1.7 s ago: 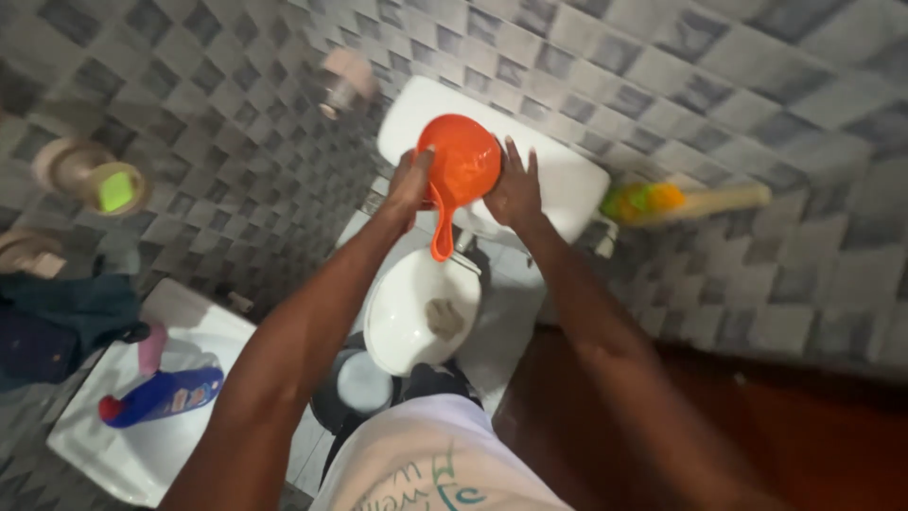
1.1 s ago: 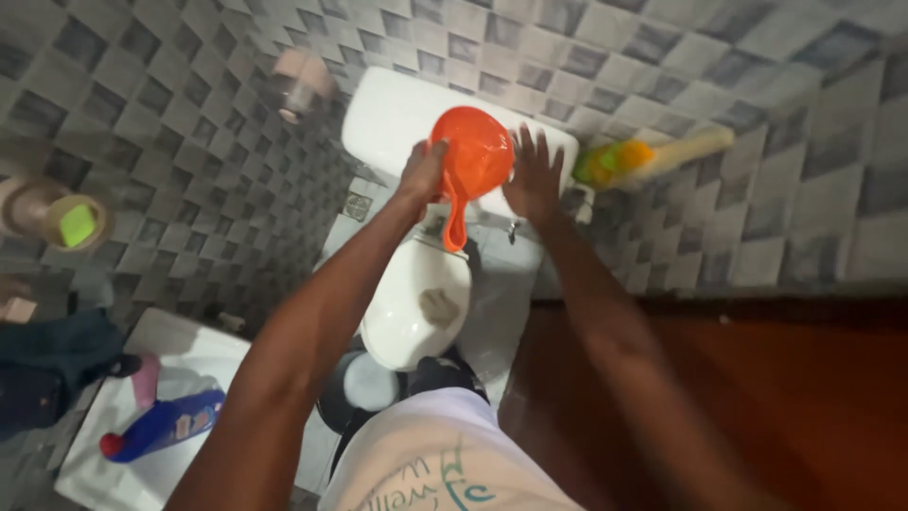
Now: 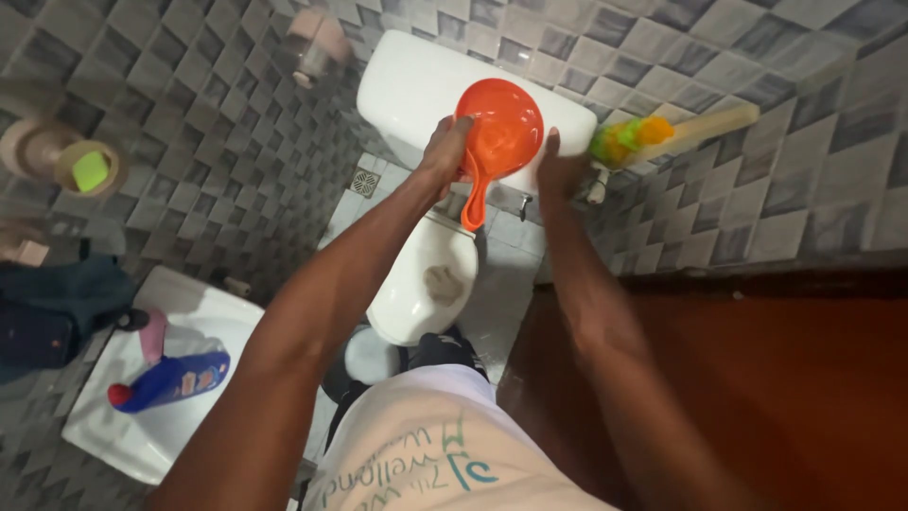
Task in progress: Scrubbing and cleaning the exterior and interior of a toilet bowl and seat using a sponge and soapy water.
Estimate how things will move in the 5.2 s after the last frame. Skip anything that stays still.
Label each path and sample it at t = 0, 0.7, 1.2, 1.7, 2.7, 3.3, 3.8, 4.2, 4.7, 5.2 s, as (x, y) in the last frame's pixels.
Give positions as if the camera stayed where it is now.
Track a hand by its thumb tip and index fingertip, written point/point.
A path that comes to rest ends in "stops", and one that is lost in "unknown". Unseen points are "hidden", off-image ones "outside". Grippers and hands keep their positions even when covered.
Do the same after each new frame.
orange plastic water scoop: (497, 132) (407, 130) (340, 88) (310, 62) (310, 112) (323, 206) (329, 202) (335, 204) (384, 223) (423, 223)
left hand: (469, 117)/(468, 119) (378, 119)/(379, 126) (306, 79)/(311, 85) (276, 52)/(279, 49) (276, 111)/(285, 107) (294, 202)/(296, 200) (297, 201)/(301, 196) (305, 203)/(308, 192) (363, 214)/(361, 213) (403, 211)/(408, 204)
right hand: (553, 132)/(595, 152) (419, 157)/(425, 99) (372, 129)/(358, 93) (355, 81)/(343, 52) (350, 86)/(343, 84) (389, 176)/(370, 178) (394, 159)/(384, 154) (396, 181)/(385, 178) (433, 199)/(423, 196) (477, 207)/(466, 205)

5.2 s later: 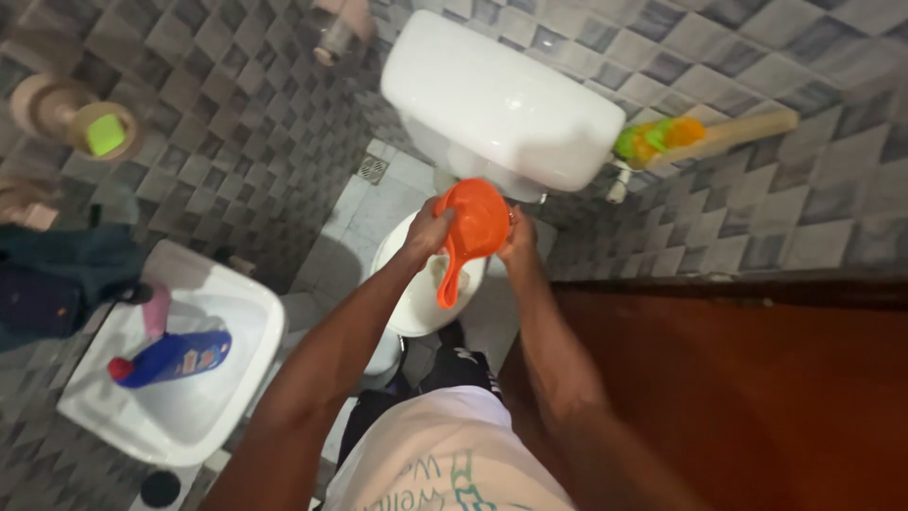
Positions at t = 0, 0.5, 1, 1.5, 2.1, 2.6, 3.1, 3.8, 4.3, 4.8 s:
orange plastic water scoop: (472, 223) (534, 258) (540, 233) (493, 258) (443, 344) (446, 354) (456, 309) (446, 306) (430, 310) (429, 309)
beige sponge: (441, 275) (441, 275) (441, 275) (441, 275) (441, 275) (441, 275) (437, 284) (431, 291) (409, 322) (362, 341)
left hand: (454, 209)/(456, 200) (525, 243)/(516, 235) (520, 228)/(515, 215) (471, 258)/(464, 241) (395, 340)/(388, 333) (400, 355)/(394, 338) (422, 309)/(421, 285) (421, 303)/(424, 287) (395, 330)/(396, 318) (383, 334)/(376, 320)
right hand: (517, 204)/(505, 201) (559, 238)/(548, 234) (601, 221)/(586, 231) (516, 257)/(504, 253) (457, 350)/(451, 336) (457, 362)/(456, 353) (463, 320)/(463, 311) (454, 315)/(452, 305) (438, 318)/(437, 308) (439, 315)/(439, 309)

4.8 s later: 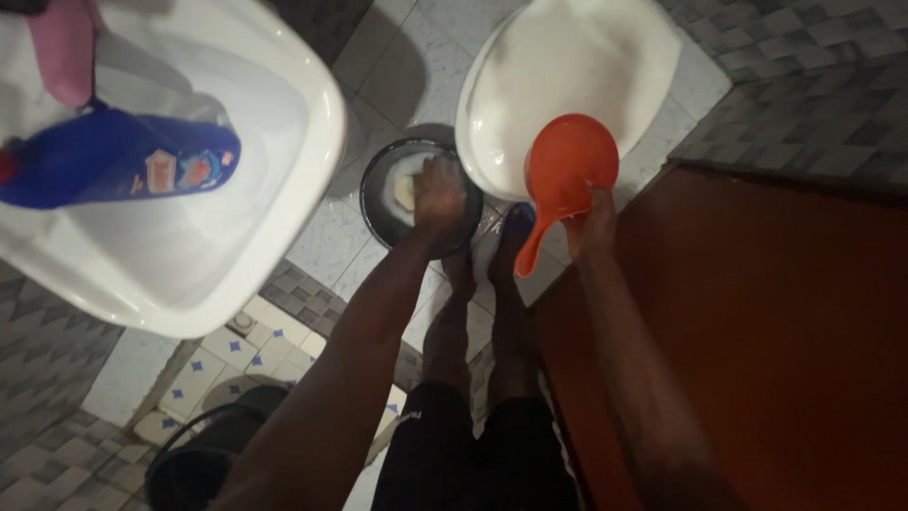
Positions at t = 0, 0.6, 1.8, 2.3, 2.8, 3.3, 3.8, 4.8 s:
orange plastic water scoop: (572, 169) (610, 122) (651, 66) (658, 47) (647, 55) (618, 71) (605, 88) (568, 114)
beige sponge: (407, 190) (426, 171) stops
small black bucket of soapy water: (417, 194) (417, 194) (417, 194) (417, 194) (417, 194) (417, 194) (417, 194) (402, 205)
left hand: (459, 191)/(452, 164) (562, 135)/(573, 89) (643, 15)/outside (632, 14)/outside (620, 32)/outside (576, 49)/(544, 8) (535, 83)/(506, 44) (387, 165)/(353, 162)
right hand: (593, 185)/(586, 172) (642, 125)/(646, 116) (677, 65)/(693, 68) (688, 40)/(710, 51) (670, 44)/(704, 51) (636, 68)/(673, 60) (623, 80)/(647, 72) (598, 111)/(608, 105)

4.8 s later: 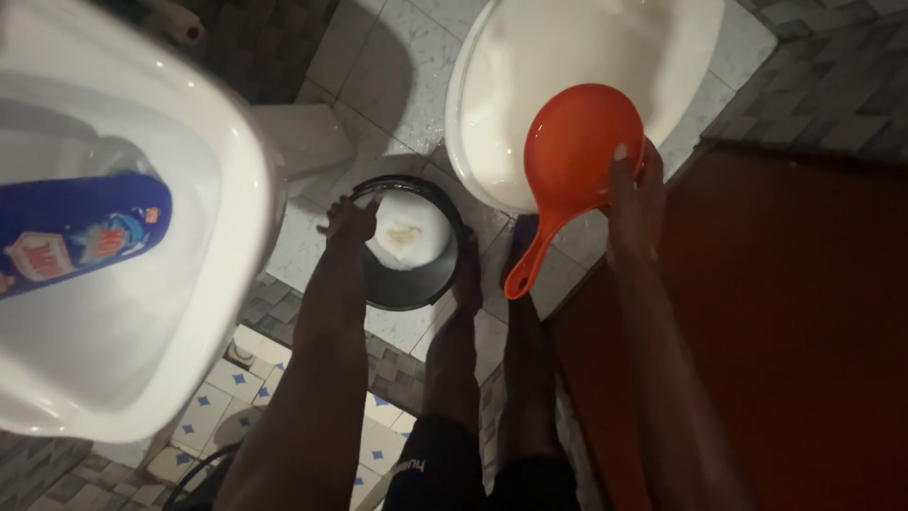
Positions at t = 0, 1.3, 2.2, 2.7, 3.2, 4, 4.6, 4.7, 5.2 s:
orange plastic water scoop: (583, 150) (591, 230) (698, 160) (794, 87) (741, 116) (661, 160) (636, 124) (657, 87) (722, 127)
small black bucket of soapy water: (402, 241) (368, 240) stops
left hand: (380, 201)/(344, 199) (548, 216)/(538, 152) (666, 106)/(683, 46) (734, 38)/outside (747, 5)/outside (595, 160)/(591, 100) (576, 125)/(553, 63) (591, 96)/(555, 30) (648, 71)/outside
right hand: (622, 150)/(634, 134) (610, 223)/(650, 218) (716, 161)/(760, 155) (827, 72)/(872, 73) unknown

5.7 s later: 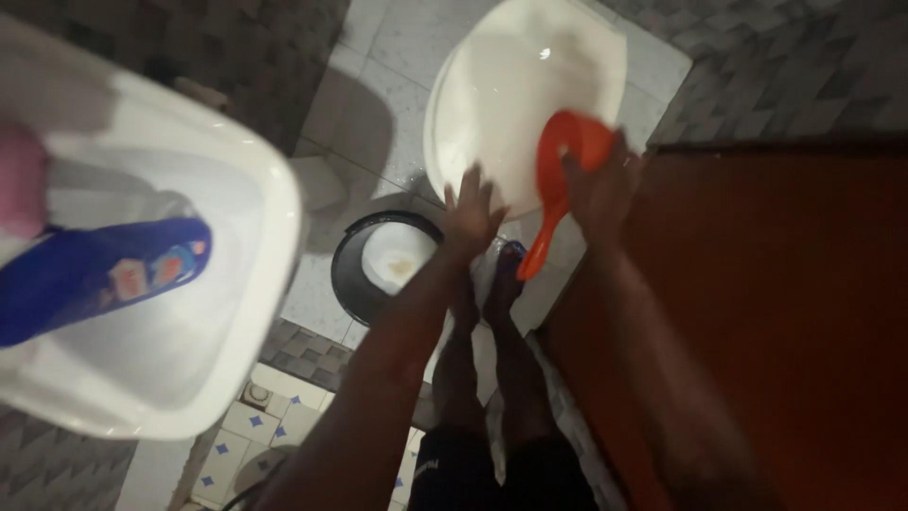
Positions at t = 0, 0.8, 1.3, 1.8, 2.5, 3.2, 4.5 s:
orange plastic water scoop: (569, 159) (400, 238) (295, 306) (246, 459) outside outside outside
left hand: (505, 209)/(490, 179) (413, 278)/(422, 274) (357, 364)/(352, 356) outside/(290, 500) outside outside outside
right hand: (561, 155)/(615, 130) (412, 245)/(445, 224) (331, 319)/(346, 317) (319, 453)/(311, 445) outside outside outside

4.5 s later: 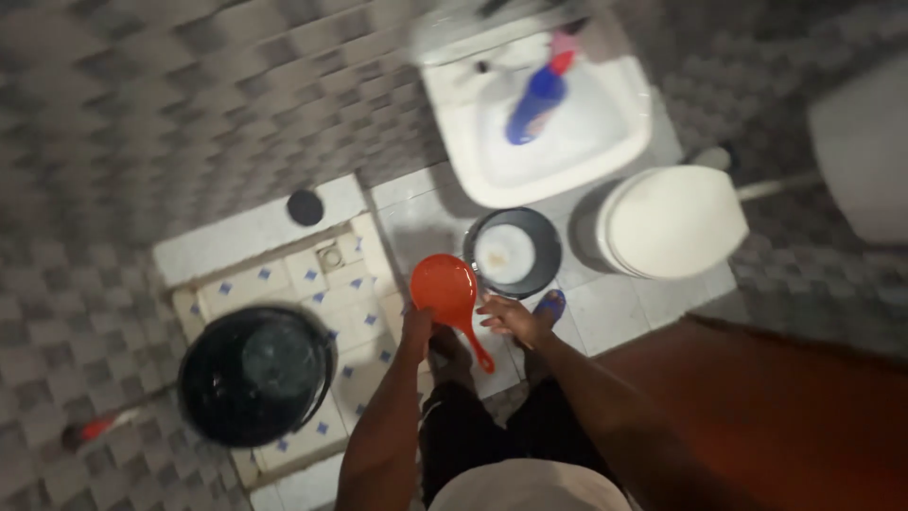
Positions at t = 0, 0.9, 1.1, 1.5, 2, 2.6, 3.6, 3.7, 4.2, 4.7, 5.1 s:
orange plastic water scoop: (444, 291) (588, 282) (603, 279) (633, 261) (667, 245) (701, 226) (689, 228) (684, 225) (660, 222) (657, 228) (654, 239)
left hand: (433, 308)/(431, 297) (571, 275)/(573, 272) (585, 271)/(588, 267) (616, 254)/(620, 250) (660, 235)/(649, 227) (699, 219)/(680, 209) (686, 222)/(669, 210) (681, 220)/(663, 209) (657, 218)/(648, 209) (658, 226)/(644, 215) (654, 235)/(639, 222)
right hand: (487, 302)/(483, 303) (655, 262)/(641, 259) (670, 266)/(657, 261) (685, 264)/(680, 256) (703, 248)/(694, 245) (713, 228)/(706, 228) (710, 222)/(728, 223) (706, 219)/(725, 219) (681, 222)/(693, 209) (671, 232)/(682, 222) (670, 243)/(694, 245)

